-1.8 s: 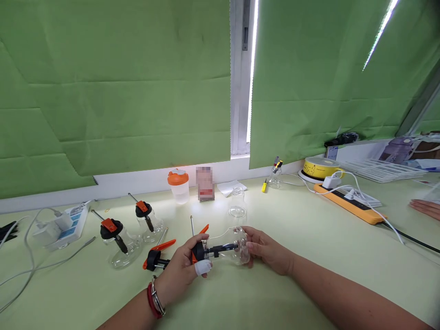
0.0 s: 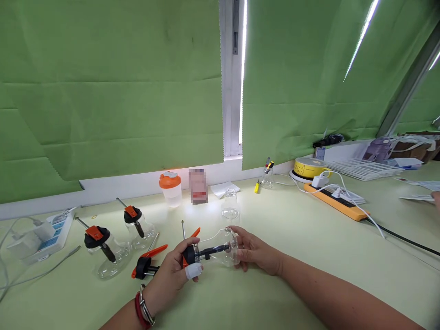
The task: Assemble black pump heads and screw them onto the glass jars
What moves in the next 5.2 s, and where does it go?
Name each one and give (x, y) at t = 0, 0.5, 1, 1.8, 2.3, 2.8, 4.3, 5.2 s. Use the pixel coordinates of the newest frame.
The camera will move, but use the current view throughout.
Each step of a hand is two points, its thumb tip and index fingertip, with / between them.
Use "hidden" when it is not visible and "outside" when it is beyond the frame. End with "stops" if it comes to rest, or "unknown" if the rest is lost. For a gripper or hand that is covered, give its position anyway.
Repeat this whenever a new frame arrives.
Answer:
black and orange pump head: (190, 254) (190, 254) (189, 252) (192, 255) (194, 258) (192, 257) (174, 212) (169, 207)
clear glass jar: (222, 247) (222, 247) (222, 246) (224, 250) (225, 251) (223, 249) (184, 223) (174, 226)
left hand: (203, 266)/(202, 242) (203, 265)/(201, 241) (203, 264)/(201, 239) (204, 270)/(203, 243) (204, 270)/(203, 241) (202, 267)/(201, 239) (176, 221)/(177, 205) (160, 246)/(160, 232)
right hand: (237, 255)/(225, 230) (238, 256)/(227, 227) (239, 253)/(228, 223) (236, 244)/(224, 237) (235, 240)/(224, 239) (237, 254)/(226, 229) (231, 257)/(217, 242) (231, 243)/(229, 239)

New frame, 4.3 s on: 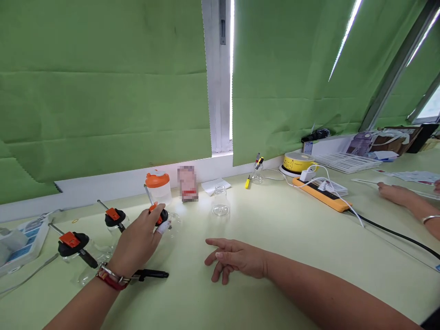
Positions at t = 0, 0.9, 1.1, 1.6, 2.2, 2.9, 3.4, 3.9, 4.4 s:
clear glass jar: (170, 225) (160, 228) stops
black and orange pump head: (143, 274) (143, 274) (133, 272) (169, 261) (188, 264) (179, 246) (178, 249) (184, 257) (181, 261)
clear glass jar: (221, 203) (221, 203) (221, 203) (220, 205) (224, 208) (234, 220) (231, 233) (216, 248) (215, 252)
left hand: (161, 222)/(163, 206) (144, 249)/(145, 235) (131, 281)/(144, 254) (171, 272)/(170, 266) (191, 274)/(194, 260) (187, 255)/(184, 235) (186, 256)/(186, 235) (194, 266)/(195, 240) (195, 265)/(197, 245)
right hand: (218, 256)/(205, 241) (219, 241)/(218, 238) (224, 221)/(231, 209) (214, 214)/(223, 199) (224, 219)/(228, 201) (243, 212)/(237, 209) (237, 223)/(233, 216) (223, 242)/(218, 231) (221, 257)/(216, 234)

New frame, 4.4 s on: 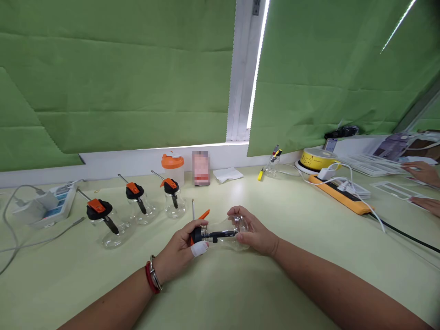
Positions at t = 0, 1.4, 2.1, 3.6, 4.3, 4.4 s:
black and orange pump head: (197, 236) (193, 246) (195, 241) (194, 239) (192, 234) (192, 235)
clear glass jar: (230, 232) (232, 247) (230, 236) (230, 244) (225, 230) (225, 231)
left hand: (209, 242)/(210, 224) (207, 263)/(211, 232) (209, 255)/(209, 228) (209, 253)/(208, 228) (209, 245)/(205, 223) (209, 247)/(205, 223)
right hand: (236, 238)/(230, 217) (237, 279)/(233, 234) (241, 220)/(229, 208) (238, 269)/(232, 222) (237, 242)/(231, 205) (236, 244)/(229, 211)

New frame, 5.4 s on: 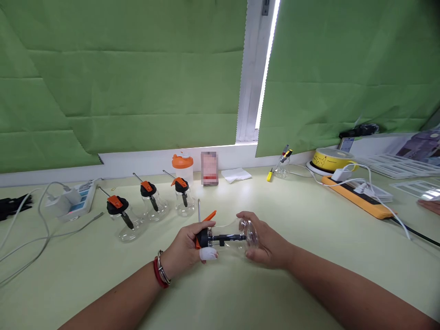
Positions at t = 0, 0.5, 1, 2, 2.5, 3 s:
black and orange pump head: (181, 185) (181, 185) (181, 185) (181, 185) (195, 183) (254, 188)
clear glass jar: (186, 204) (186, 204) (186, 204) (186, 204) (199, 203) (252, 207)
black and orange pump head: (203, 238) (202, 229) (206, 234) (264, 181) (270, 177) (273, 176)
clear glass jar: (239, 238) (235, 231) (237, 242) (258, 202) (262, 197) (265, 196)
left hand: (219, 255)/(218, 225) (217, 242)/(215, 220) (217, 249)/(216, 225) (186, 208)/(170, 190) (200, 211)/(191, 194) (247, 215)/(241, 195)
right hand: (244, 254)/(237, 218) (246, 257)/(241, 209) (248, 268)/(233, 224) (259, 213)/(261, 196) (263, 209)/(268, 187) (263, 204)/(276, 183)

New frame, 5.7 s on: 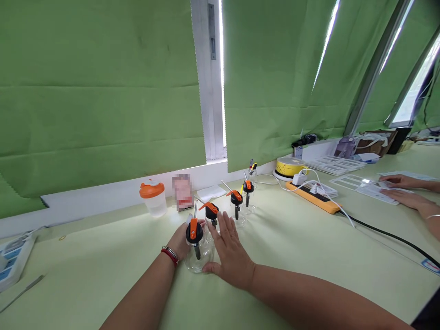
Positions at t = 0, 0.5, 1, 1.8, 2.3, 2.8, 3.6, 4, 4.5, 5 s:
glass jar with pump head: (213, 219) (213, 220) (232, 211) stops
black and orange pump head: hidden (171, 237) (170, 236) (165, 268) (164, 267) (163, 266) stops
clear glass jar: hidden (177, 263) (175, 267) (156, 325) (154, 324) (155, 320) (153, 319) (153, 317) (146, 314) (148, 315)
right hand: (202, 270)/(207, 224) (189, 268)/(192, 240) (206, 246)/(212, 231) (196, 248)/(200, 256) (198, 243)/(204, 250) (197, 246)/(202, 250) (197, 243)/(200, 249) (199, 248)/(199, 247) (205, 246)/(198, 250) (201, 249)/(198, 249)

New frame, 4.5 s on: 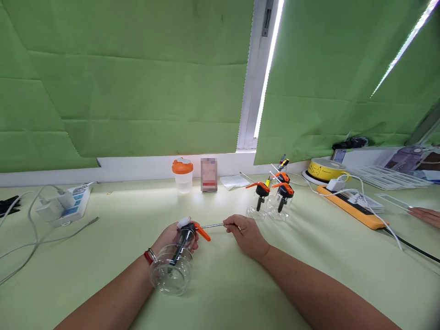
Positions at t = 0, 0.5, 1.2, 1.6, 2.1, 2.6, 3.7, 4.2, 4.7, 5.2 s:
black and orange pump head: (188, 230) (188, 230) (183, 223) (186, 225) (186, 227) (182, 228) (176, 221) (183, 225) (187, 229) (196, 224)
clear glass jar: (174, 266) (174, 267) (194, 253) (201, 250) (221, 228) (220, 232) (246, 230) (297, 228) (293, 225) (293, 225)
small metal nozzle tip: (225, 225) (224, 225) hidden hidden hidden hidden hidden (217, 233) stops
left hand: (194, 218)/(200, 226) (193, 218)/(198, 227) (190, 215)/(190, 215) (194, 216)/(194, 219) (193, 218)/(192, 223) (187, 211)/(187, 225) (180, 208)/(178, 223) (187, 209)/(187, 221) (191, 213)/(193, 215) (189, 221)/(189, 201)
right hand: (230, 225)/(223, 227) (227, 226)/(223, 226) (217, 236)/(216, 241) (217, 234)/(214, 235) (234, 214)/(223, 222) (231, 251)/(221, 224) (249, 242)/(249, 227) (290, 242)/(299, 226) (286, 238)/(316, 210) (225, 229)/(211, 224)

